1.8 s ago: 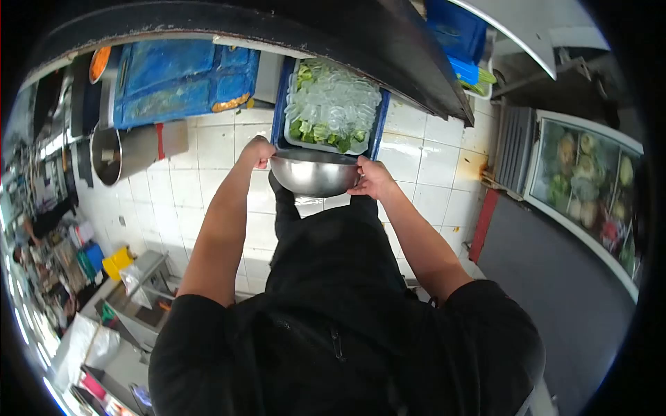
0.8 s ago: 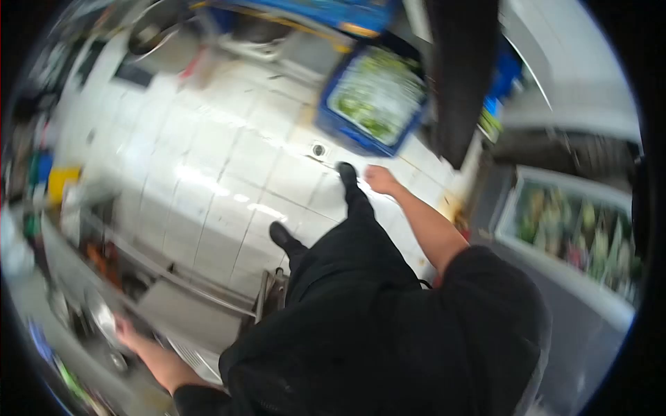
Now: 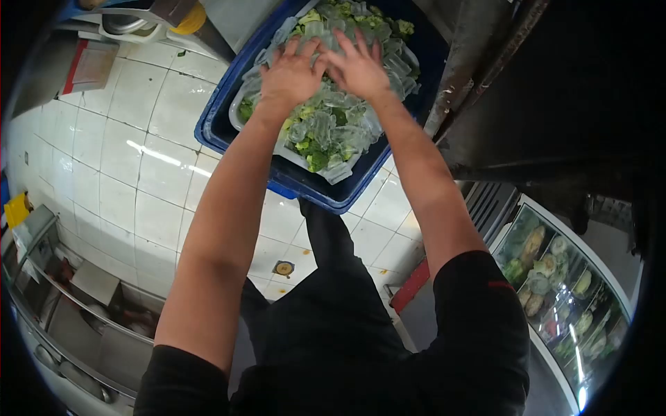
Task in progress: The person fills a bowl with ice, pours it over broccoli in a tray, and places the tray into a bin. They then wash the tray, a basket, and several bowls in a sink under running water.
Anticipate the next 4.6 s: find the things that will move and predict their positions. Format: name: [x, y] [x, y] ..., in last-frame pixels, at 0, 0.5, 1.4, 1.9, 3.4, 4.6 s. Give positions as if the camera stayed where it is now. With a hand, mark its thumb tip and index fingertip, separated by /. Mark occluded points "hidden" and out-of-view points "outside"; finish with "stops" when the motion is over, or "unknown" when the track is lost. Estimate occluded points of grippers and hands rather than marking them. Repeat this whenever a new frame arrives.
blue plastic bin lid: hidden hidden hidden hidden [201, 296] [315, 98]
left hand: [320, 64]/[318, 45] [301, 117]/[299, 88] [137, 354]/[135, 347] [132, 357]/[134, 354] [200, 406]/[177, 379] [114, 262]/[113, 231]
right hand: [333, 64]/[320, 44] [365, 37]/[365, 18] [190, 169]/[191, 155] outside/[247, 2] [309, 314]/[288, 301] [346, 197]/[357, 204]

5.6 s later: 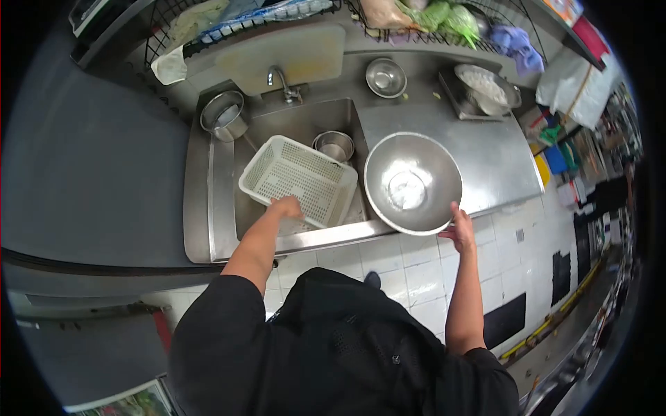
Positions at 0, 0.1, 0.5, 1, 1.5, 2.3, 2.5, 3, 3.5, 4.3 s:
large steel mixing bowl: [413, 183] [411, 179] [428, 159] stops
white perforated plastic basket: [299, 181] [299, 181] [299, 181] [291, 177] [278, 125] [251, 294] [270, 330] [358, 402] [399, 372] [407, 381]
left hand: [298, 207]/[296, 198] [303, 170]/[301, 167] [308, 133]/[308, 131] [258, 139]/[256, 133] [275, 113]/[283, 107] [206, 247]/[213, 234] [215, 294]/[224, 280] [312, 374]/[350, 374] [384, 355]/[387, 347] [400, 357]/[402, 352]
right hand: [455, 206]/[454, 209] [451, 191]/[457, 191] [409, 135]/[410, 130] [269, 102]/[267, 103] [319, 119]/[333, 100] [334, 247]/[340, 231] [316, 281]/[318, 275] [389, 406]/[404, 397] [384, 414]/[383, 411] outside

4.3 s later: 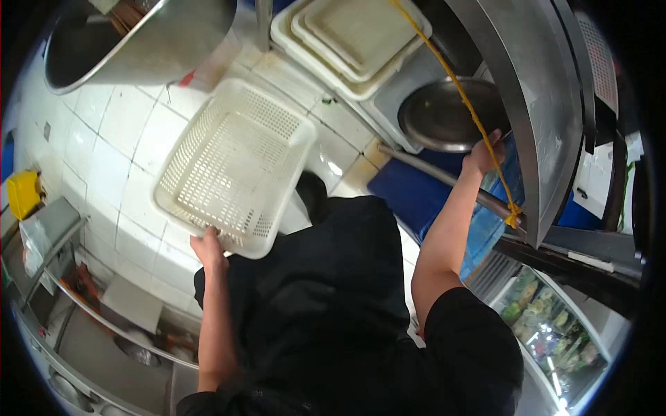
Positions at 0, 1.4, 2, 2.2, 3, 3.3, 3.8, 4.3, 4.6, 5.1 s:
large steel mixing bowl: outside outside outside outside outside outside outside outside outside [61, 304]
white perforated plastic basket: [235, 166] [309, 78] [337, 59] stops
shallow steel basin: [453, 114] [433, 131] stops
left hand: [212, 226]/[206, 218] [280, 61]/[300, 59] [154, 362]/[150, 360] outside outside outside [213, 412]/[215, 412] outside outside outside
right hand: [498, 128]/[496, 127] [345, 95]/[348, 69] [254, 239]/[255, 215] [140, 314]/[133, 297] outside outside outside outside outside [55, 307]/[44, 292]

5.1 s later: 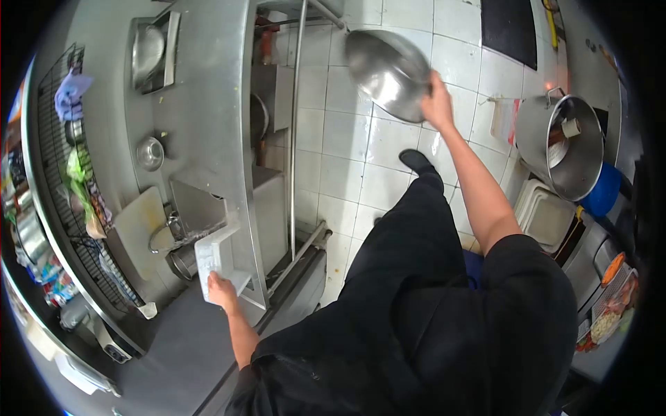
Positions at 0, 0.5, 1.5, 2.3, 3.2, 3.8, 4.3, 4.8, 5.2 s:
translucent plastic tub: [221, 265] [159, 277] [186, 257] [194, 280] [496, 235] hidden hidden hidden hidden
small steel bowl: [150, 154] [150, 154] [150, 154] [150, 154] [150, 154] [150, 154] [150, 154] [194, 219] [196, 243]
left hand: [216, 275]/[217, 274] [169, 304]/[164, 301] [181, 275]/[183, 275] [160, 202]/[168, 197] [471, 228]/[476, 215] [449, 234]/[450, 223] [160, 169]/[160, 172] [205, 224]/[205, 225] [206, 247]/[208, 250]
right hand: [422, 93]/[422, 72] [277, 117]/[282, 112] [203, 213]/[209, 209] [205, 266]/[208, 269] [485, 307]/[495, 304] [431, 320]/[429, 322] [445, 158]/[448, 153] [156, 120]/[154, 104] [172, 224]/[169, 220]

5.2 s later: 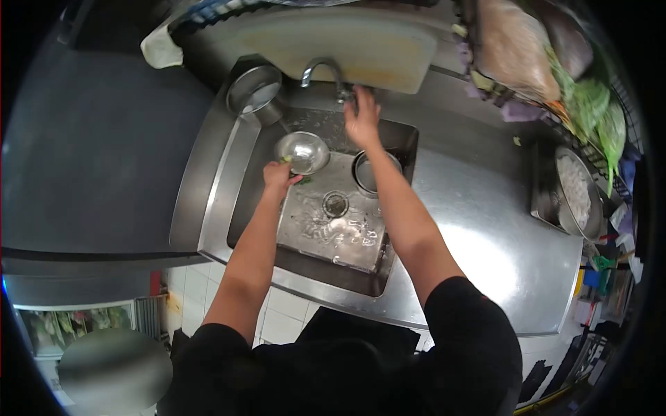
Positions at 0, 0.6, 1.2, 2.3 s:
small steel bowl: [303, 153] [290, 139] [487, 262] hidden
small straight-sided steel pot: [375, 172] [375, 172] [372, 173] [315, 142]
left hand: [292, 161]/[285, 161] [290, 143]/[291, 142] [360, 191]/[360, 191] [308, 155]/[310, 153]
right hand: [346, 111]/[349, 99] [305, 141]/[310, 130] [486, 290]/[510, 269] [335, 152]/[343, 156]

